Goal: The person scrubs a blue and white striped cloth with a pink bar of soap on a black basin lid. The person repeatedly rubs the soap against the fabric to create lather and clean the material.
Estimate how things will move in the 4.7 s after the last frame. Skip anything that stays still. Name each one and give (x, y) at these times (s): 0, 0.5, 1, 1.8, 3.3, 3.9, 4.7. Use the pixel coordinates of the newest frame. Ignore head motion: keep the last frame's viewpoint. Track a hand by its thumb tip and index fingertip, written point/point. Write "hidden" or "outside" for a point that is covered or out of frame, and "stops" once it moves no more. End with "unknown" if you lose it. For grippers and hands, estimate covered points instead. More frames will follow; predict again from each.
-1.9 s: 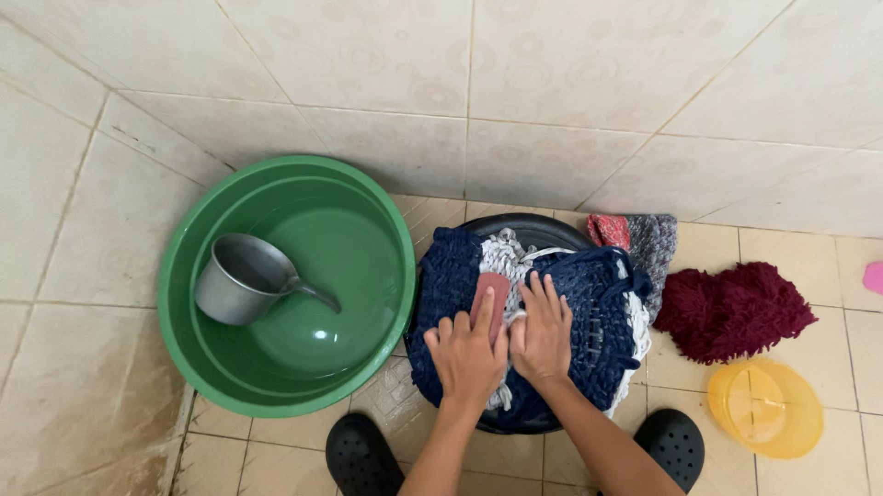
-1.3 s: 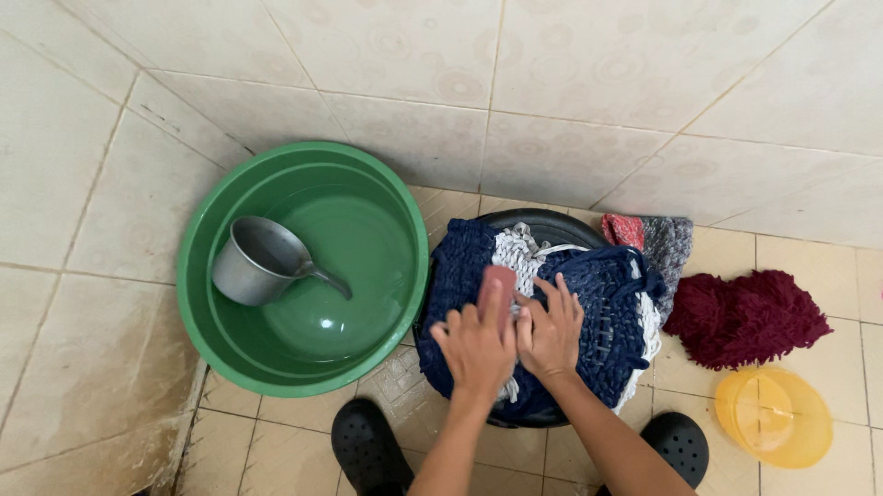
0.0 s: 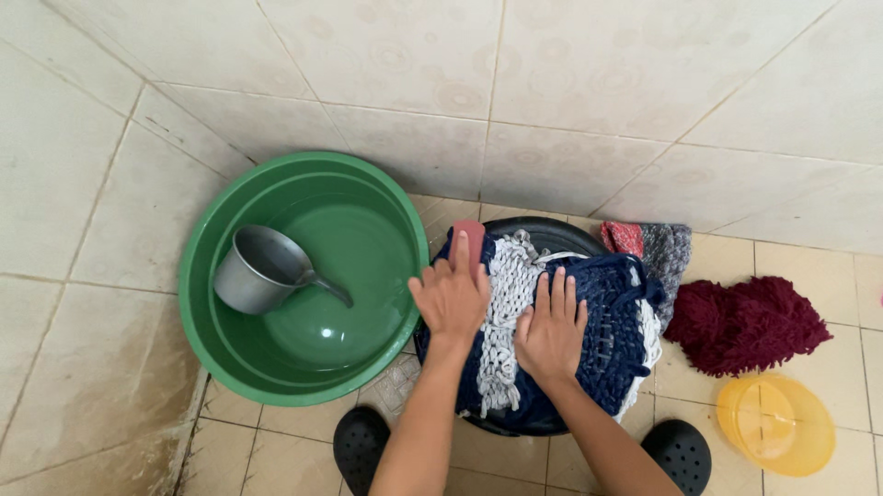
pink bar of soap: (466, 248) (503, 260) (498, 304) (497, 301) (474, 291) (440, 315) (514, 379)
left hand: (481, 269)/(460, 234) (507, 283)/(502, 247) (508, 331)/(496, 292) (513, 330)/(495, 293) (493, 317)/(469, 278) (461, 339)/(437, 304) (531, 407)/(511, 361)
right hand: (528, 311)/(547, 277) (526, 308)/(545, 274) (527, 309)/(546, 274) (528, 308)/(544, 272) (531, 305)/(547, 270) (532, 318)/(545, 285) (536, 375)/(535, 335)

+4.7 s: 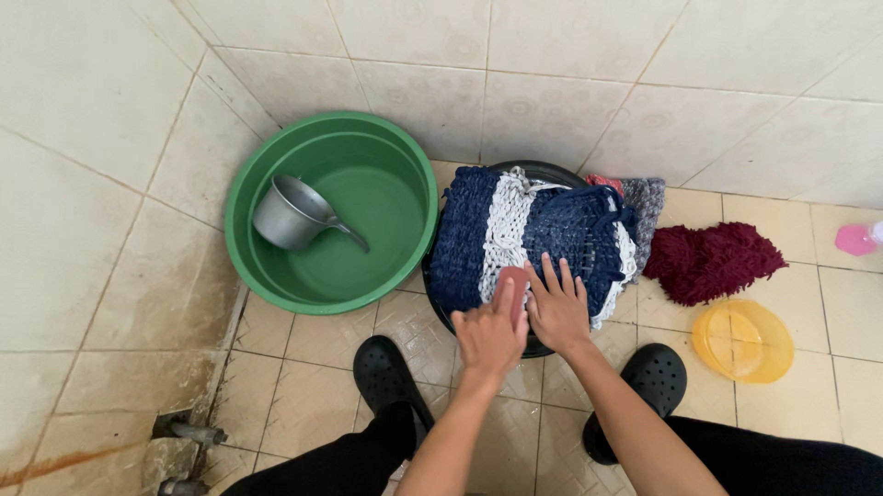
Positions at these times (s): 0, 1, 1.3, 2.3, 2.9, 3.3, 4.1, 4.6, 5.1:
pink bar of soap: (510, 292) (454, 286) (497, 304) (554, 286) (598, 273) (534, 286) (557, 278) (519, 289) (524, 290)
left hand: (524, 315)/(507, 277) (469, 309)/(450, 276) (506, 331)/(495, 296) (569, 325)/(542, 280) (497, 286)/(484, 259) (489, 293)/(483, 266) (488, 294)/(479, 267) (502, 299)/(477, 266) (503, 296)/(478, 267)
right hand: (529, 298)/(528, 264) (520, 303)/(530, 265) (520, 305)/(531, 265) (558, 280)/(561, 270) (572, 279)/(619, 260) (522, 301)/(543, 264) (540, 293)/(558, 266) (514, 310)/(515, 276) (517, 312)/(522, 281)

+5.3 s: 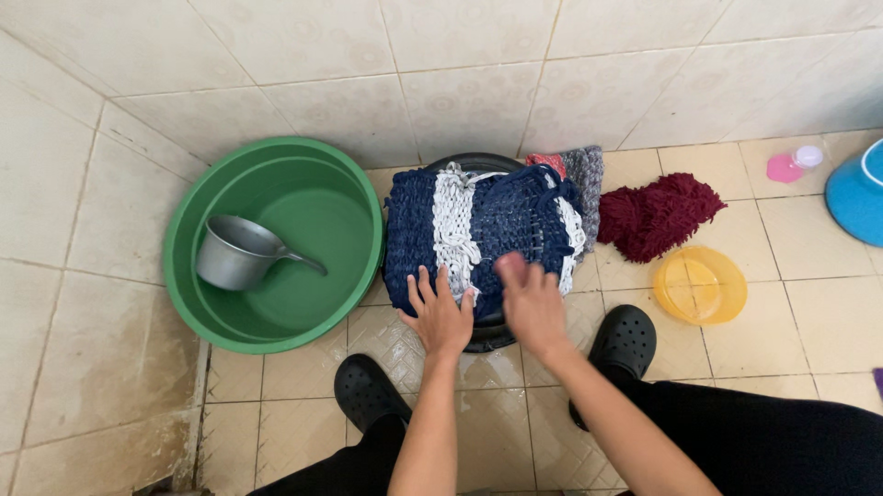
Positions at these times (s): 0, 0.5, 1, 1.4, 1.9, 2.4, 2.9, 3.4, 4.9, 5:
pink bar of soap: (513, 273) (493, 284) (494, 289) (533, 267) (548, 258) (553, 258) (526, 264) (573, 220) (541, 236) (547, 245)
left hand: (469, 294)/(441, 269) (470, 294)/(441, 269) (470, 291)/(441, 269) (471, 291)/(443, 268) (469, 290)/(443, 268) (470, 291)/(445, 270) (468, 291)/(442, 269) (427, 239)/(392, 218) (475, 290)/(462, 273) (466, 296)/(460, 277)
right hand: (508, 294)/(505, 264) (492, 307)/(485, 276) (492, 311)/(487, 279) (523, 285)/(521, 255) (537, 277)/(537, 247) (542, 278)/(543, 246) (518, 288)/(521, 259) (563, 231)/(589, 218) (546, 261)/(561, 231) (551, 269)/(565, 240)

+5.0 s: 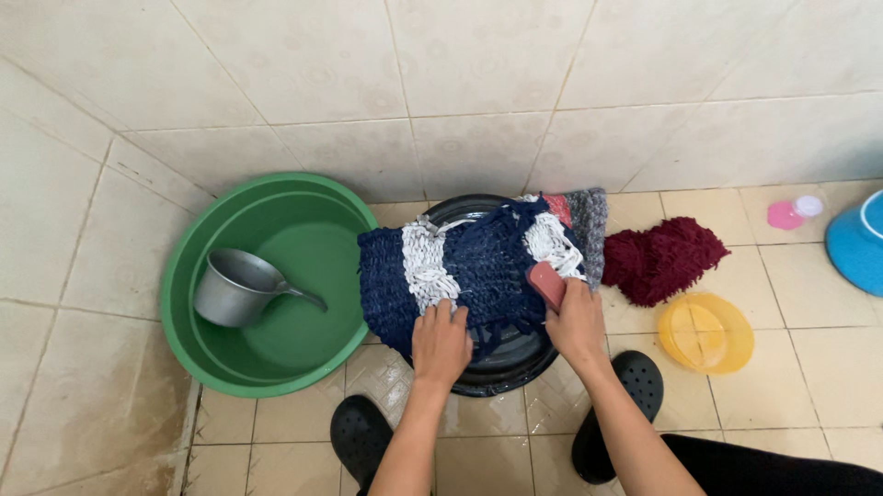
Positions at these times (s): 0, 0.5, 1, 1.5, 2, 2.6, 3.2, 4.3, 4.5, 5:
pink bar of soap: (548, 284) (544, 301) (522, 302) (537, 297) (545, 296) (535, 284) (558, 257) (494, 246) (540, 219) (533, 233)
left hand: (467, 335)/(462, 315) (465, 349)/(463, 339) (508, 319)/(502, 301) (509, 321)/(500, 304) (509, 319)/(498, 303) (508, 315)/(497, 302) (515, 277)/(507, 263) (483, 271)/(469, 264) (483, 271)/(469, 256) (482, 272)/(470, 244)
right hand: (552, 308)/(566, 280) (535, 319)/(564, 304) (516, 321)/(529, 286) (529, 314)/(541, 282) (536, 311)/(547, 279) (528, 302)/(538, 272) (547, 272)/(560, 245) (487, 266)/(488, 240) (531, 237)/(534, 209) (526, 248)/(528, 226)

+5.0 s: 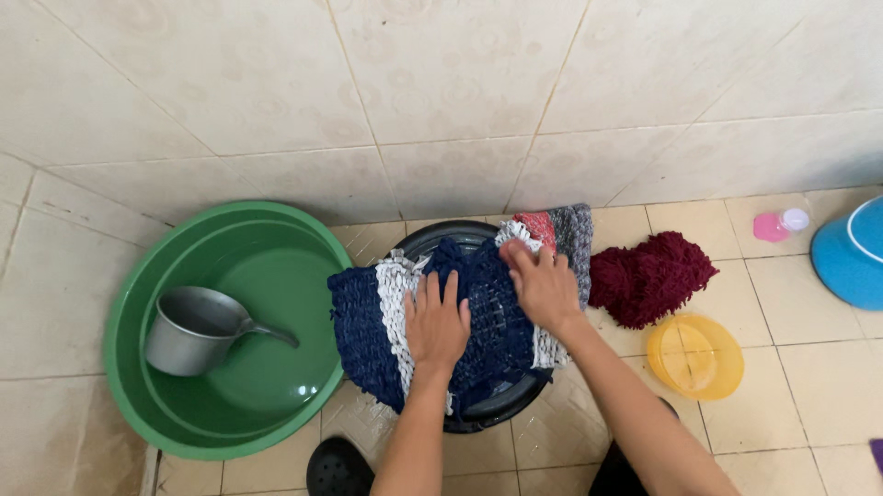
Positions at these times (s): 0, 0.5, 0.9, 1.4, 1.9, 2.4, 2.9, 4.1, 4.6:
pink bar of soap: (519, 258) (493, 268) (492, 269) (545, 284) (567, 310) (533, 334) (504, 351) (503, 349) (552, 329)
left hand: (466, 302)/(452, 272) (469, 309)/(450, 275) (468, 309)/(451, 276) (473, 331)/(462, 296) (481, 356)/(464, 317) (485, 364)/(463, 322) stops
right hand: (512, 274)/(513, 250) (490, 290)/(492, 271) (488, 291)/(487, 271) (537, 298)/(544, 271) (554, 326)/(562, 298) (525, 354)/(527, 325) (497, 376)/(496, 346) (496, 372)/(497, 343) (539, 342)/(547, 316)

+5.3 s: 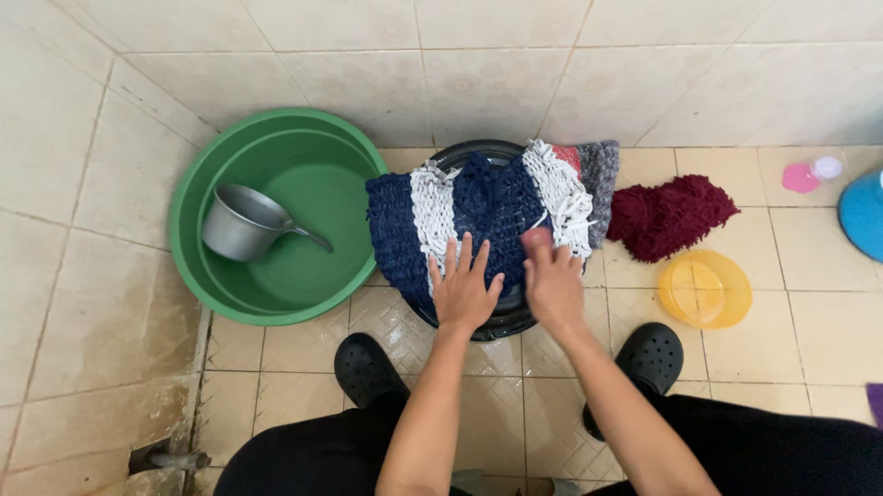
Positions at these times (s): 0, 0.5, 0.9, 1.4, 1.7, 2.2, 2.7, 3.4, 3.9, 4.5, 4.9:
pink bar of soap: (538, 248) (581, 234) (552, 242) (513, 253) (579, 224) (571, 225) (513, 246) (519, 232) (527, 205) (535, 192) (538, 170)
left hand: (500, 277)/(485, 243) (501, 277)/(486, 242) (499, 277)/(484, 242) (500, 276)/(486, 241) (499, 276)/(485, 241) (499, 276)/(484, 242) (494, 265)/(480, 239) (488, 256)/(467, 224) stops
right hand: (528, 264)/(537, 240) (567, 243)/(583, 219) (541, 257)/(547, 233) (507, 271)/(511, 249) (562, 236)/(575, 212) (560, 238)/(569, 215) (505, 266)/(509, 248) (514, 249)/(517, 229) (531, 232)/(518, 211) (536, 212)/(535, 192) (534, 192)/(533, 168)

